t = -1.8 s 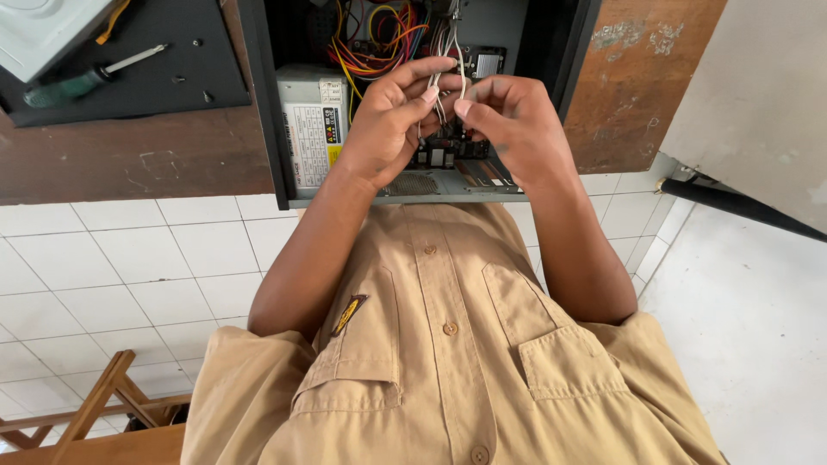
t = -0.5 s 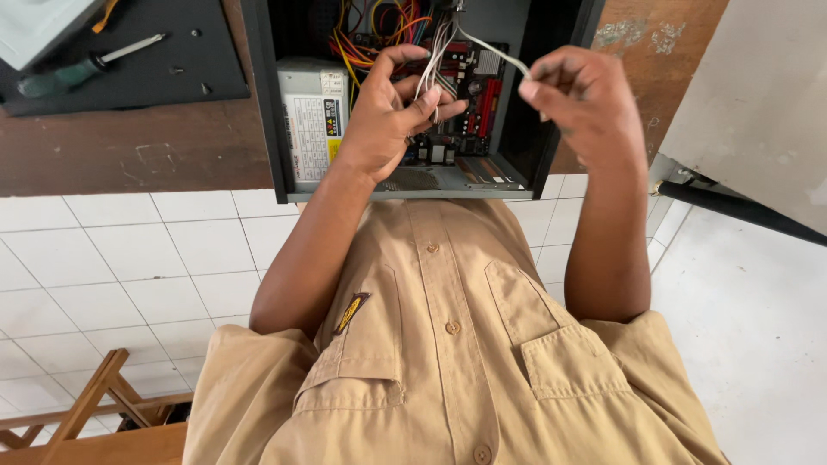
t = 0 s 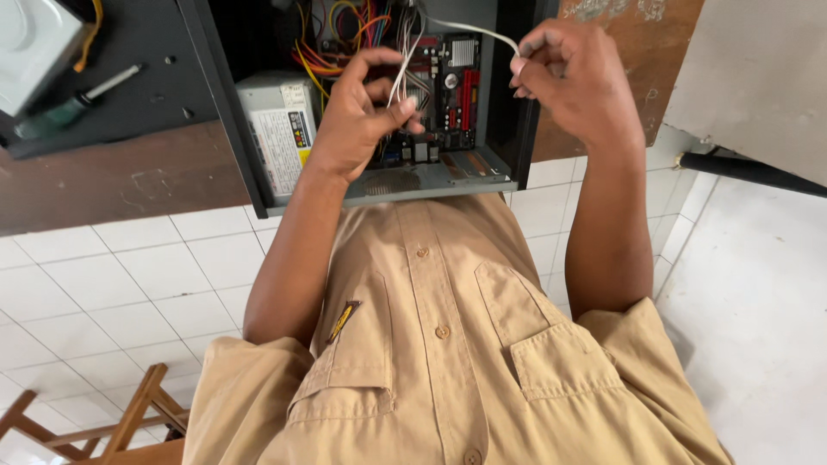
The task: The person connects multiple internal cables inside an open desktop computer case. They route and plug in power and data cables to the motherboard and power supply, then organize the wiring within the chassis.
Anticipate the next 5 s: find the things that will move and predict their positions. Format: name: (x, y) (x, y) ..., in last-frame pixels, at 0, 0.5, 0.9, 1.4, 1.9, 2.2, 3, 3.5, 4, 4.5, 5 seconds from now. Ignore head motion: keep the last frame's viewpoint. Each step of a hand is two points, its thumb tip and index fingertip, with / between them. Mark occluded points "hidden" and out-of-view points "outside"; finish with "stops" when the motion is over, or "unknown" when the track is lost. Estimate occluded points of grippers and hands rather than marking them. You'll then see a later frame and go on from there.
thin white connector cable: (481, 30) (497, 24) (496, 19) (495, 19) (494, 20) (493, 23) (481, 33) (477, 55) stops
bundle of thin white wires: (402, 71) (418, 66) (421, 57) (417, 56) (421, 78) (421, 77) (429, 79) (433, 96) stops
left hand: (417, 105)/(401, 63) (409, 96)/(417, 92) (408, 89)/(416, 84) (410, 92)/(414, 85) (422, 123)/(428, 111) (439, 152)/(430, 134) (392, 200)/(440, 161) (408, 192)/(436, 168) (414, 194)/(441, 167) stops
right hand: (513, 63)/(517, 70) (526, 57)/(526, 64) (527, 52)/(528, 62) (526, 52)/(529, 64) (527, 48)/(525, 54) (533, 41)/(531, 44) (528, 46)/(524, 52) (517, 66)/(511, 58) stops

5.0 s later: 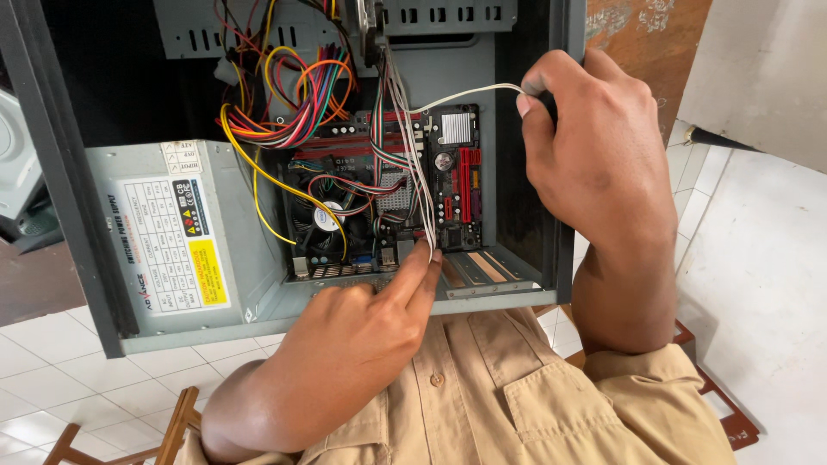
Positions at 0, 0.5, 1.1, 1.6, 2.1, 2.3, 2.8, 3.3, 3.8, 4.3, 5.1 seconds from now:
thin white connector cable: (470, 90) (472, 92) (473, 91) (473, 92) (473, 93) (474, 92) (473, 92) (472, 92) (472, 91) (470, 92) (481, 44)
right hand: (534, 99)/(530, 90) (536, 100)/(530, 92) (533, 98)/(529, 87) (532, 98)/(530, 89) (534, 100)/(531, 96) (533, 99)/(531, 95) (531, 98)/(531, 93) (531, 99)/(531, 97) (531, 98)/(531, 96) (531, 101)/(528, 94) (561, 80)/(553, 92)

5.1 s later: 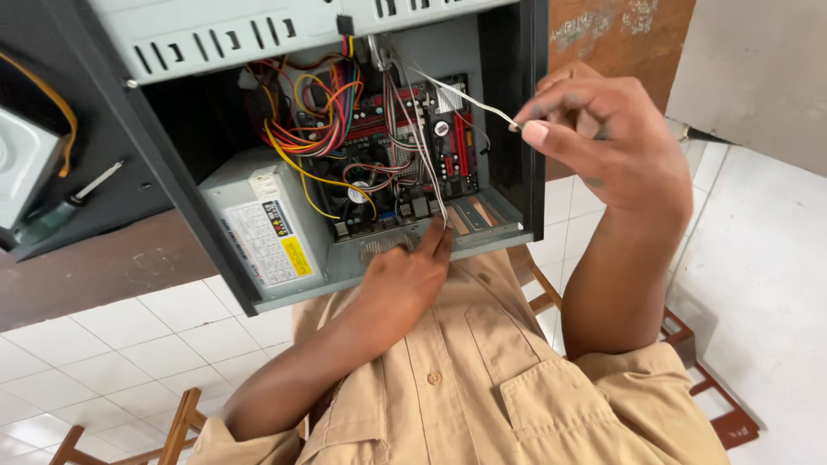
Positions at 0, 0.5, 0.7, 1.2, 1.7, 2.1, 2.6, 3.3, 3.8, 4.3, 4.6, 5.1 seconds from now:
thin white connector cable: (472, 101) (440, 95) (428, 109) (408, 117) (411, 123) (444, 89) (474, 99) (481, 97) (441, 125) (437, 134) (443, 130) (431, 120)
bundle of thin white wires: (423, 152) (424, 159) (422, 160) (416, 165) (407, 166) (407, 147) hidden hidden (362, 153) (348, 154) (355, 148) (343, 139)
left hand: (413, 264)/(445, 226) (420, 265)/(444, 232) (418, 266)/(445, 230) (452, 275)/(433, 224) (435, 239)/(429, 216) (405, 202)/(425, 158) (465, 129)/(464, 140) (434, 127)/(439, 134) (318, 186)/(337, 207) (324, 201)/(335, 203) (320, 202)/(337, 200) (309, 183)/(329, 191)
right hand: (526, 129)/(522, 131) (477, 127)/(484, 135) (455, 139)/(466, 140) (425, 148)/(455, 152) (423, 146)/(461, 157) (481, 117)/(484, 138) (514, 132)/(504, 145) (534, 139)/(524, 141) (501, 155)/(485, 167) (476, 165)/(474, 164) (482, 158)/(482, 158) (476, 151)/(471, 121)

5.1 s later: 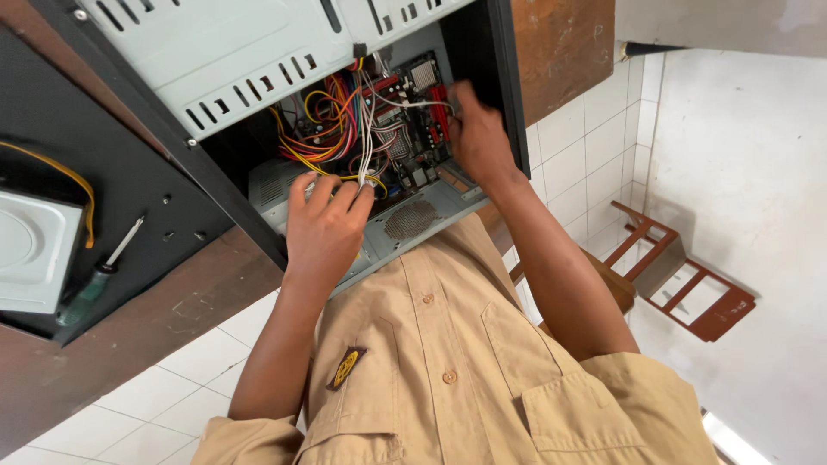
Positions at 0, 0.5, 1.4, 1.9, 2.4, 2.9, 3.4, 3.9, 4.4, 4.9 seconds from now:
thin white connector cable: (416, 105) (417, 93) (424, 78) (421, 79) (422, 78) (422, 79) (422, 81) (422, 81) (419, 82) (421, 88)
bundle of thin white wires: (366, 145) (363, 152) (355, 162) (350, 157) (346, 158) (344, 160) (347, 158) (351, 158) (352, 157) (361, 152)
left hand: (347, 188)/(364, 190) (349, 189)/(361, 196) (338, 199)/(352, 212) (339, 198)/(350, 210) (336, 198)/(345, 213) (337, 196)/(346, 214) (339, 197)/(350, 209) (340, 196)/(352, 205) (342, 195)/(356, 201) (360, 190)/(363, 189)
right hand: (459, 122)/(451, 98) (476, 122)/(470, 135) (457, 117)/(445, 118) (447, 114)/(445, 110) (455, 114)/(446, 111) (459, 114)/(447, 113) (456, 114)/(447, 113) (452, 112)/(453, 113) (461, 116)/(455, 110) (453, 117)/(454, 108)

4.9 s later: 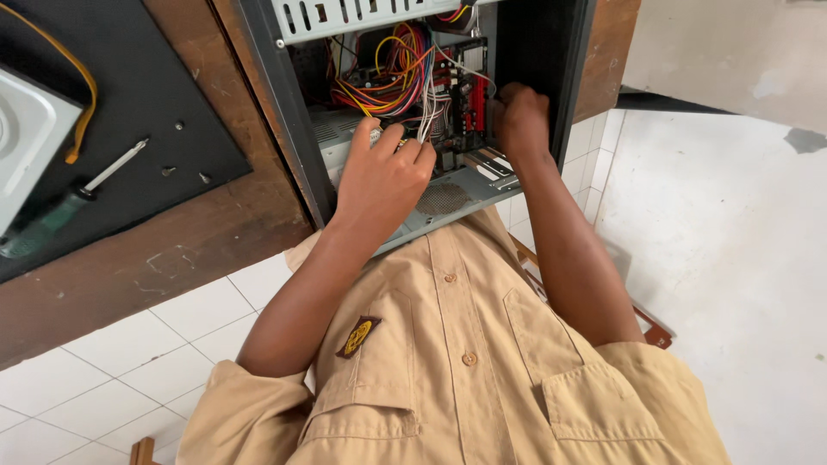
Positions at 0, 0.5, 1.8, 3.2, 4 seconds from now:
thin white connector cable: (470, 71) (460, 75) (518, 88) hidden hidden
bundle of thin white wires: (428, 110) (429, 110) (464, 100) (435, 98) (427, 93)
left hand: (415, 151)/(422, 149) (423, 160)/(427, 155) (476, 136)/(473, 132) (440, 142)/(439, 144) (435, 130)/(428, 149)
right hand: (496, 106)/(497, 97) (499, 105)/(495, 106) (498, 148)/(500, 139) (499, 93)/(486, 93) (496, 95)/(482, 92)

